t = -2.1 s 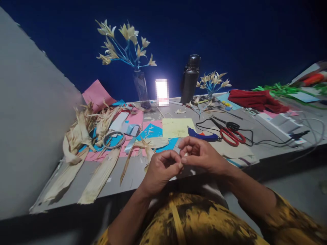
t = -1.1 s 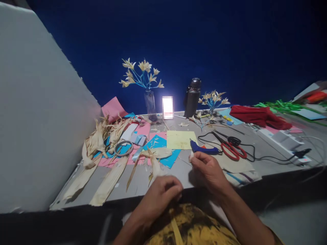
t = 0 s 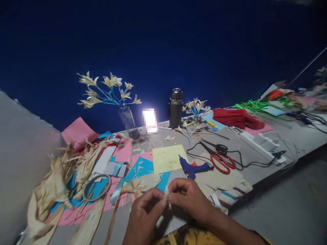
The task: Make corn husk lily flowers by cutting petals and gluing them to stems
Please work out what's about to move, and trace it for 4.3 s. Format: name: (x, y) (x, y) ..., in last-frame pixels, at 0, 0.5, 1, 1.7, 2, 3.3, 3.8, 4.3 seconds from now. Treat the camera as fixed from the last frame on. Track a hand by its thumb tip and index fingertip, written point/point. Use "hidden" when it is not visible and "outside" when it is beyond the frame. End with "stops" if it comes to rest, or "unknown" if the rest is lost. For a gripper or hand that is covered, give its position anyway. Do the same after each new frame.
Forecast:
small white husk petal: (166, 197) (144, 192) (135, 193) (114, 195) (132, 192) hidden hidden hidden
short tapered beige corn husk piece: (138, 224) (138, 224) (138, 224) (138, 224) (138, 224) (134, 197) (110, 197) (105, 187)
left hand: (168, 199)/(164, 206) (146, 195)/(143, 201) (137, 198)/(134, 198) (119, 199)/(112, 201) (136, 199)/(131, 201) (136, 212)/(132, 203) (111, 202)/(107, 197) (101, 202)/(97, 197)
right hand: (167, 199)/(169, 198) (163, 211)/(165, 211) (190, 186)/(192, 192) (181, 200)/(183, 206) (174, 203)/(175, 201) (175, 192)/(176, 198) (177, 201)/(178, 207) (175, 209)/(176, 214)

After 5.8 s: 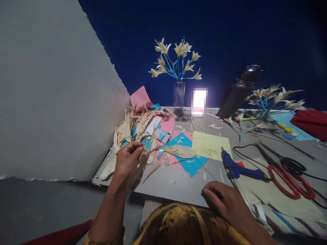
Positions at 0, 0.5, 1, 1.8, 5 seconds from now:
left hand: (145, 148)/(143, 147) (123, 139)/(121, 137) unknown
right hand: (206, 190)/(207, 196) (208, 190)/(208, 197) (208, 191)/(208, 198) (207, 192)/(207, 199) outside

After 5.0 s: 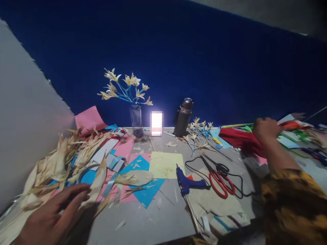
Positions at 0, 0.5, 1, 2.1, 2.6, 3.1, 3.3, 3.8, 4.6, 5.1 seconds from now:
long yellow-green corn husk: (238, 125) (161, 167) (144, 190) (137, 221) (141, 219) (132, 227) (129, 227) (132, 221) (136, 216) (141, 215)
right hand: (256, 126)/(251, 124) (180, 192)/(182, 193) (152, 214)/(155, 221) (147, 204)/(146, 214) (151, 200)/(151, 213) (147, 196)/(151, 208) (145, 196)/(150, 208) (150, 188)/(152, 204) (151, 184)/(153, 194) (153, 190)/(158, 199)

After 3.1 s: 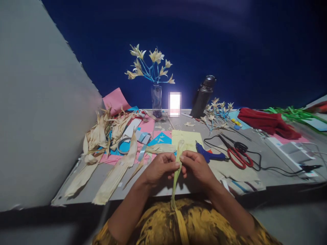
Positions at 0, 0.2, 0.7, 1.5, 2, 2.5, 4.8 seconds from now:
long yellow-green corn husk: (178, 167) (176, 168) (177, 165) (178, 164) (180, 164) (182, 167) (250, 122)
left hand: (182, 164)/(177, 167) (181, 158)/(176, 166) (180, 158)/(176, 166) (179, 154)/(181, 163) (180, 154)/(178, 163) (180, 160)/(180, 167) (185, 165)/(182, 171)
right hand: (179, 156)/(182, 165) (177, 156)/(181, 165) (179, 152)/(182, 163) (181, 149)/(181, 157) (182, 154)/(185, 161) (182, 157)/(188, 165) (250, 115)/(251, 116)

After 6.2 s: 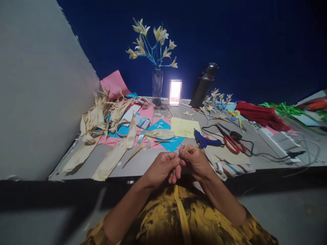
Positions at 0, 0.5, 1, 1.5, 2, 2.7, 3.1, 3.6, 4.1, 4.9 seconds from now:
thin corn husk strip: (179, 152) (184, 152) (177, 158) (175, 157) (175, 148) (173, 152) (172, 149) (176, 151) stops
left hand: (184, 158)/(184, 165) (185, 159)/(186, 168) (176, 157)/(179, 160) (175, 157)/(178, 160) (174, 151)/(175, 153) (172, 146)/(170, 158) (170, 148)/(168, 153) (175, 152)/(176, 154) (174, 148)/(168, 146) (175, 150)/(173, 154)
right hand: (180, 152)/(184, 158) (187, 152)/(178, 150) (177, 155)/(181, 160) (177, 156)/(180, 162) (177, 147)/(178, 151) (176, 155)/(177, 156) (175, 152)/(176, 155) (177, 151)/(177, 154) (176, 151)/(174, 154) (176, 152)/(177, 156)

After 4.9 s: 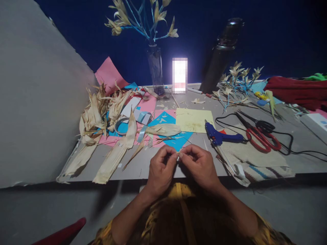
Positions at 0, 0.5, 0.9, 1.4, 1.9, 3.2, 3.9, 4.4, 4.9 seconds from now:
long yellow-green corn husk: (271, 102) (271, 102) (271, 102) (271, 102) (271, 102) (271, 102) (271, 102) (272, 103) (282, 106)
thin corn husk strip: (178, 156) (178, 157) (178, 153) (175, 154) (171, 158) hidden hidden hidden hidden
left hand: (178, 154)/(176, 157) (178, 154)/(175, 158) (175, 157)/(179, 157) (171, 151)/(173, 153) (166, 149)/(166, 152) (156, 143)/(155, 147) (165, 174)/(161, 180) unknown
right hand: (179, 155)/(181, 160) (179, 155)/(180, 158) (178, 154)/(179, 158) (178, 153)/(181, 157) (174, 160)/(176, 166) (178, 161)/(178, 167) (232, 137)/(231, 143) (273, 103)/(279, 109) (278, 108)/(278, 120)

